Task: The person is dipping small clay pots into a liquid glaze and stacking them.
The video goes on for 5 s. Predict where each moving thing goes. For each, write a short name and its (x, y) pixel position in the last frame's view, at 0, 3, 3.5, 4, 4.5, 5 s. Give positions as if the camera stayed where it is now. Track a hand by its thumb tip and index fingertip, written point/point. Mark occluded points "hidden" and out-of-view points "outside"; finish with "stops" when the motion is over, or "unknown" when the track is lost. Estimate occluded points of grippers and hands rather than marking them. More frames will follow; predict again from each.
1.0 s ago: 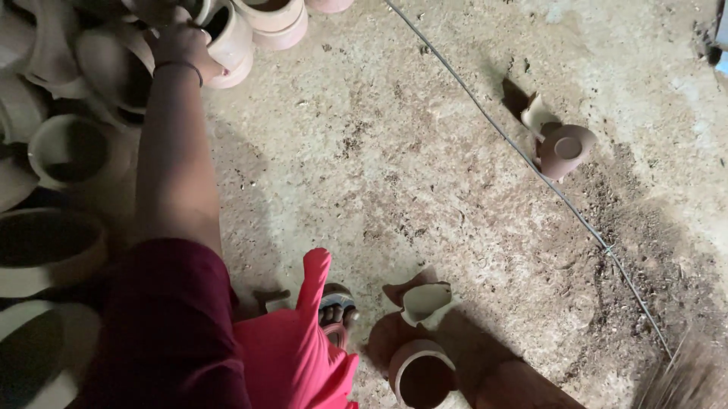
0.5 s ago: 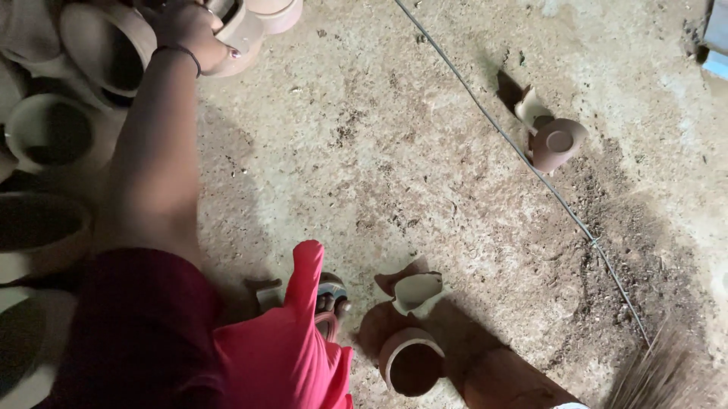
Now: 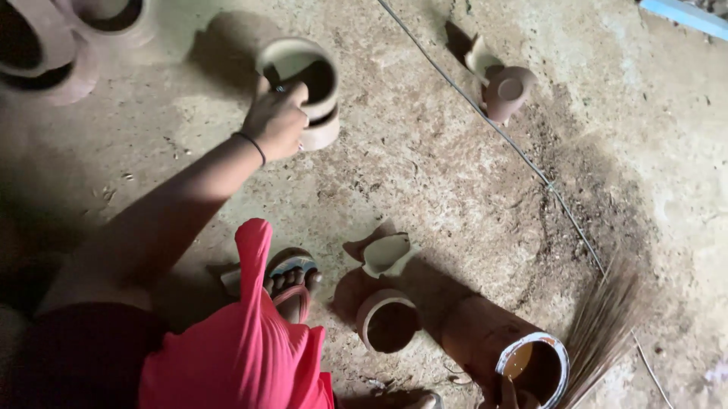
stack of pale clay pots: (300, 91) (368, 169) stops
lopsided stack of pale clay pots: hidden hidden hidden (70, 119) (107, 123) (266, 125)
small rimmed clay pot: hidden hidden hidden hidden (115, 211) (201, 182)

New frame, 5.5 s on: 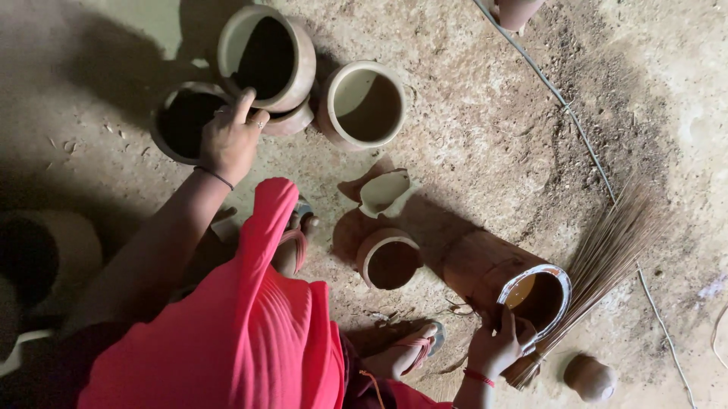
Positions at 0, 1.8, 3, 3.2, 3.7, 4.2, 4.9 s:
lopsided stack of pale clay pots: (268, 68) hidden (424, 117) stops
small rimmed clay pot: (189, 123) (402, 112) (421, 221) (421, 220) (432, 226) (428, 221) (444, 217)
glaze-soaked brown rag: hidden (532, 289) (528, 266) (527, 262) (525, 262) (526, 274) (533, 266)
left hand: (258, 126)/(260, 115) (379, 147)/(371, 122) (448, 234)/(434, 229) (451, 236)/(437, 227) (452, 231)/(437, 217) (450, 226)/(433, 210) (426, 181)/(430, 182)
right hand: (484, 314)/(504, 308) (547, 303)/(568, 278) (540, 272)/(541, 257) (539, 270)/(541, 257) (519, 264)/(543, 249) (524, 274)/(544, 263) (512, 274)/(537, 261)

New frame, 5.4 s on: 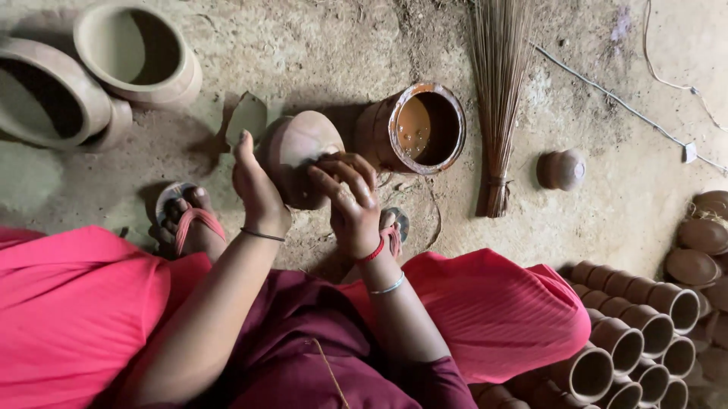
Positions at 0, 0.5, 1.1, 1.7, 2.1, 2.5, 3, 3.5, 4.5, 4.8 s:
small rimmed clay pot: (303, 158) (307, 165) (316, 169) (353, 169) (306, 180) (287, 164) (305, 170) (341, 212) (319, 177) (322, 150)
glaze-soaked brown rag: (326, 170) (334, 164) (366, 169) (393, 173) (344, 173) (285, 199) (323, 183) (384, 181) (322, 214) (353, 157)
left hand: (236, 129)/(267, 117) (233, 140)/(257, 126) (245, 138)/(290, 147) (317, 177)/(305, 191) (263, 143)/(276, 164) (261, 135)/(286, 156) (289, 167)/(295, 173) (329, 203)/(298, 225) (273, 148)/(327, 167) (294, 164)/(333, 152)
right hand: (331, 174)/(318, 158) (345, 173)/(334, 156) (365, 168)/(360, 146) (382, 169)/(381, 145) (349, 198)/(332, 174) (314, 216)/(303, 199) (330, 200)/(321, 179) (383, 195)/(384, 170) (318, 242)/(298, 216) (352, 178)/(341, 153)

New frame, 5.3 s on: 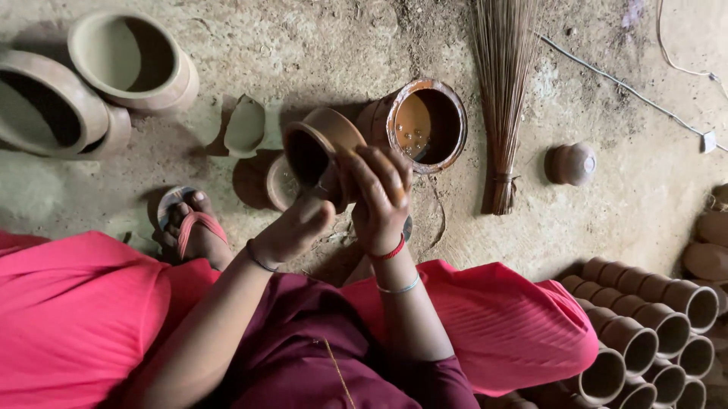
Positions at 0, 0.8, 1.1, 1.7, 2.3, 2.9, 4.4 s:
small rimmed clay pot: (324, 152) (306, 138) (300, 135) (301, 137) (304, 143) (278, 166) (277, 165)
glaze-soaked brown rag: (356, 170) (354, 181) (347, 184) (350, 179) (352, 162) (320, 195) (307, 146)
left hand: (298, 192)/(337, 170) (249, 156)/(304, 133) (242, 152)/(297, 121) (261, 171)/(293, 129) (345, 221)/(328, 146) (262, 142)/(284, 135) (275, 198)/(259, 156)
right hand: (351, 180)/(344, 161) (351, 189)/(339, 174) (347, 186)/(339, 173) (346, 182)/(341, 169) (353, 177)/(346, 161) (317, 197)/(316, 179) (306, 155)/(295, 145)

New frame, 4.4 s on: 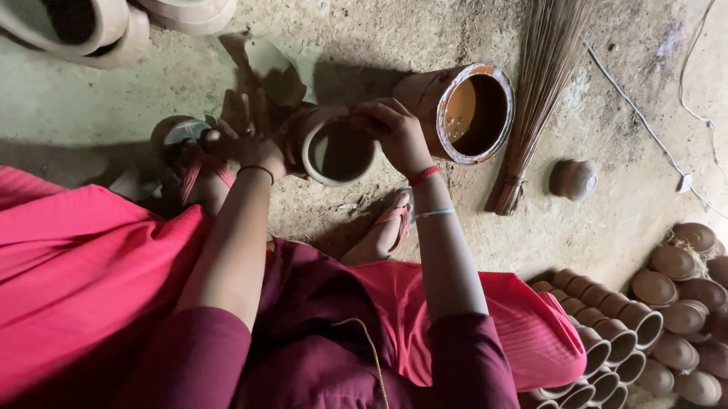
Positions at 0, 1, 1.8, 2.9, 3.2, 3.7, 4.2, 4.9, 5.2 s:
small rimmed clay pot: (338, 147) (338, 147) (338, 147) (338, 147) (338, 147) (338, 147) (338, 147) (363, 151) (412, 148)
glaze-soaked brown rag: (366, 119) (398, 134) (329, 158) (323, 142) (369, 115) (357, 160) (378, 193) (395, 180) (422, 203)
left hand: (300, 158)/(295, 107) (320, 172)/(316, 106) (314, 136)/(317, 107) (318, 144)/(307, 99) (322, 170)/(316, 102) (318, 158)/(319, 108) (329, 167)/(324, 105) (293, 129)/(312, 101) (300, 116)/(311, 101)
right hand: (362, 129)/(354, 114) (390, 140)/(405, 118) (324, 176)/(318, 156) (330, 155)/(303, 136) (358, 135)/(341, 116) (352, 175)/(361, 149) (382, 204)/(367, 185) (383, 166)/(390, 165) (430, 177)/(430, 183)

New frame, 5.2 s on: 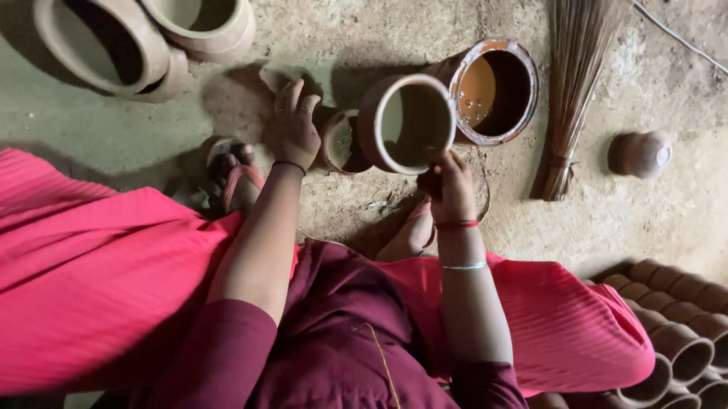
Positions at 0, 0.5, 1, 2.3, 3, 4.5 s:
small rimmed clay pot: (408, 123) outside (487, 310) hidden hidden hidden
glaze-soaked brown rag: (432, 180) outside (452, 318) outside (579, 175) (498, 87)
left hand: (309, 116)/(316, 100) (296, 152)/(291, 140) (325, 165)/(324, 151) (527, 178)/(562, 165) (423, 218)/(427, 193) (341, 155)/(369, 112)
right hand: (437, 152)/(438, 158) outside (472, 318)/(467, 319) outside (573, 189)/(662, 207) (507, 88)/(521, 75)

